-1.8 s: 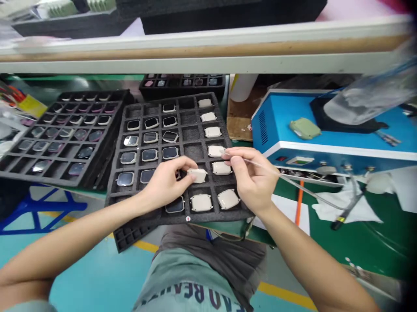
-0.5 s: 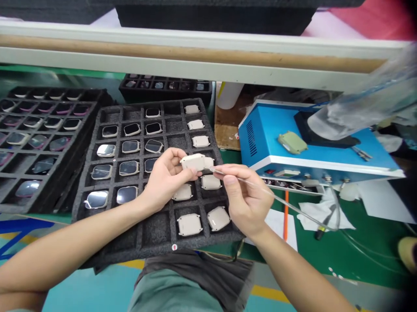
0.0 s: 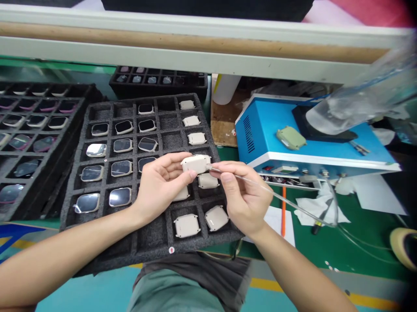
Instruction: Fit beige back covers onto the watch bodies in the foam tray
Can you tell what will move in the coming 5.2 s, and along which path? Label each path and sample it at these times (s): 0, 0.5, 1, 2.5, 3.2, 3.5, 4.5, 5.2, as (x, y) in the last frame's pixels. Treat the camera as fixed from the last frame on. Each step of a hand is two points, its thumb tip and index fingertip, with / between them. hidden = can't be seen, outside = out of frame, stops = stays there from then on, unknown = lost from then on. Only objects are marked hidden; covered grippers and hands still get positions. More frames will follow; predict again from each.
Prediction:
clear air tube with nozzle: (288, 202) (286, 202) (287, 202) (293, 200) (292, 200) (292, 199) (308, 214) (301, 213)
beige-backed watch body: (195, 165) (194, 165) (195, 165) (197, 162) (197, 162) (197, 161) (178, 171) (178, 171)
left hand: (203, 174)/(193, 157) (204, 174)/(193, 157) (206, 177)/(195, 159) (206, 174)/(192, 156) (207, 174)/(192, 156) (207, 173)/(192, 156) (181, 196)/(182, 180) (169, 181)/(174, 165)

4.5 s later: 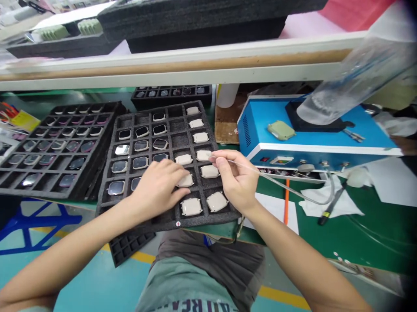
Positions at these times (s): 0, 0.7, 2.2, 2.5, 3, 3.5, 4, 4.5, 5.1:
clear air tube with nozzle: (284, 186) (277, 185) (261, 175) (261, 175) (261, 175) (267, 174) (272, 175) (274, 174) (276, 174)
left hand: (187, 180)/(189, 168) (178, 169)/(182, 157) (201, 156)/(199, 148) (201, 157)/(198, 148) (202, 159)/(199, 148) (202, 157)/(198, 147) (201, 156)/(196, 146) stops

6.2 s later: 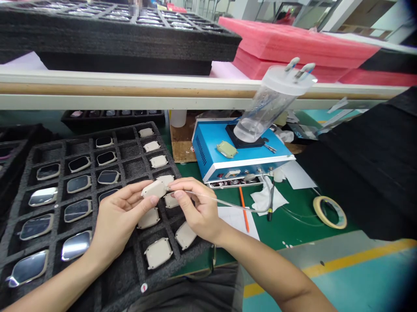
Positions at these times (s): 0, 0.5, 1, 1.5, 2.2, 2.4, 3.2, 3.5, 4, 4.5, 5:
clear air tube with nozzle: (233, 205) (234, 206) (234, 206) (235, 210) (235, 215) (238, 215) (240, 208) (233, 208) (229, 208) stops
beige-backed watch body: (154, 190) (155, 189) (155, 190) (151, 191) (135, 174) stops
beige-backed watch body: (108, 196) (108, 196) (108, 196) (108, 196) hidden hidden (152, 189) (157, 189) (155, 192) stops
left hand: (160, 197)/(154, 182) (161, 197)/(154, 182) (161, 198)/(154, 182) (156, 193)/(149, 182) (134, 176)/(138, 171) (151, 201)/(152, 189) (156, 197)/(153, 178) (158, 190)/(156, 182) (160, 195)/(156, 184) stops
right hand: (178, 192)/(169, 192) (177, 192)/(169, 192) (177, 192)/(169, 192) (178, 194)/(169, 195) (176, 200)/(170, 198) (176, 201)/(170, 199) (185, 193)/(179, 192) (182, 194)/(175, 191) stops

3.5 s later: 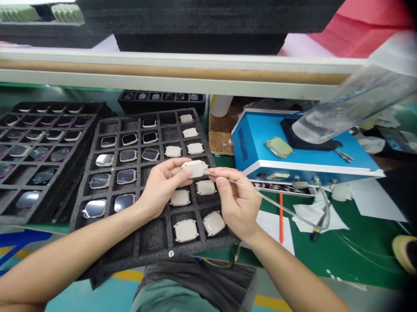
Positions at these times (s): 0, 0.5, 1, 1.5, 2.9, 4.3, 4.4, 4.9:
clear air tube with nozzle: (280, 206) (276, 204) (275, 203) (276, 203) (281, 202) (281, 207) (286, 214) (284, 216)
beige-backed watch body: (195, 169) (192, 171) (192, 171) (193, 171) (197, 167) (194, 168) (181, 156) (169, 136)
left hand: (197, 170)/(193, 163) (198, 175)/(193, 164) (198, 175)/(194, 164) (198, 176)/(195, 165) (198, 172)/(192, 161) (193, 169)/(188, 162) (181, 154)/(180, 148) (152, 152)/(156, 145)

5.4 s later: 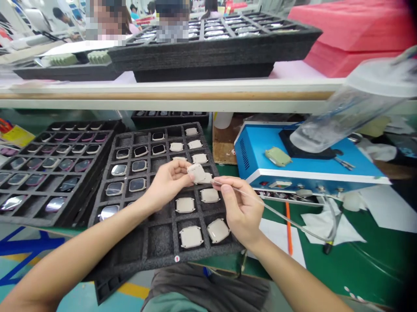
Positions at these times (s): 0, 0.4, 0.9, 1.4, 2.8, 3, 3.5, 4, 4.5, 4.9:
clear air tube with nozzle: (288, 220) (278, 212) (279, 211) (278, 210) (279, 211) (278, 210) (278, 211) (278, 210) stops
left hand: (198, 175)/(194, 170) (205, 179)/(201, 169) stops

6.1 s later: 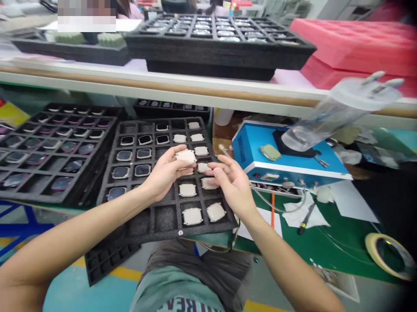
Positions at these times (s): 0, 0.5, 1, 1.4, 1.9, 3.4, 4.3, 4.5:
clear air tube with nozzle: (262, 198) (253, 216) stops
beige-backed watch body: (188, 190) (188, 190) (188, 190) (188, 190) (188, 190) (192, 178) (184, 173) (183, 177)
beige-backed watch body: (186, 157) (177, 176) (169, 175) (141, 169) hidden (175, 171) hidden hidden
left hand: (195, 162)/(190, 153) (181, 179)/(176, 172) (172, 179)/(168, 171) (150, 172)/(143, 165) (189, 183)/(189, 179) (196, 183)/(187, 181) (184, 163)/(183, 171) (182, 165)/(182, 173)
right hand: (213, 168)/(212, 161) (187, 180)/(179, 179) (179, 178)/(174, 179) (177, 186)/(173, 189) (201, 192)/(198, 193) (217, 187)/(214, 188) (191, 182)/(187, 185) (185, 181)/(184, 184)

